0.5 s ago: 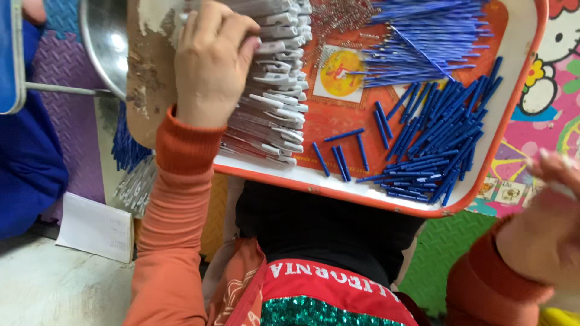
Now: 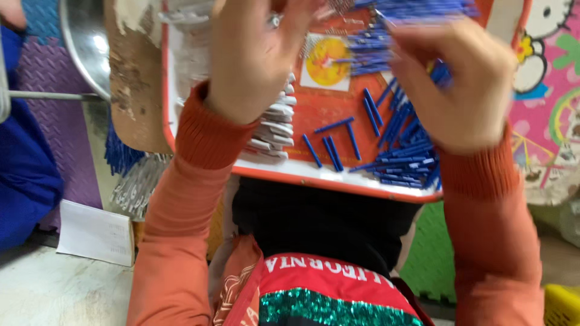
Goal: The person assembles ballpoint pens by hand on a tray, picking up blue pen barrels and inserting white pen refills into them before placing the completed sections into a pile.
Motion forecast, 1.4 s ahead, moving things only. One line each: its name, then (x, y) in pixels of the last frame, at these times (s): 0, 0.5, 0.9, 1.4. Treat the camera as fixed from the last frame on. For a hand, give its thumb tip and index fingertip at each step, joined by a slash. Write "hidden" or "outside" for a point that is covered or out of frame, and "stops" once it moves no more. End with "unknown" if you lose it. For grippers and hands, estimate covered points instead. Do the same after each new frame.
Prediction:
right hand: (399, 45)/(395, 36) outside (359, 14)/(363, 14) outside

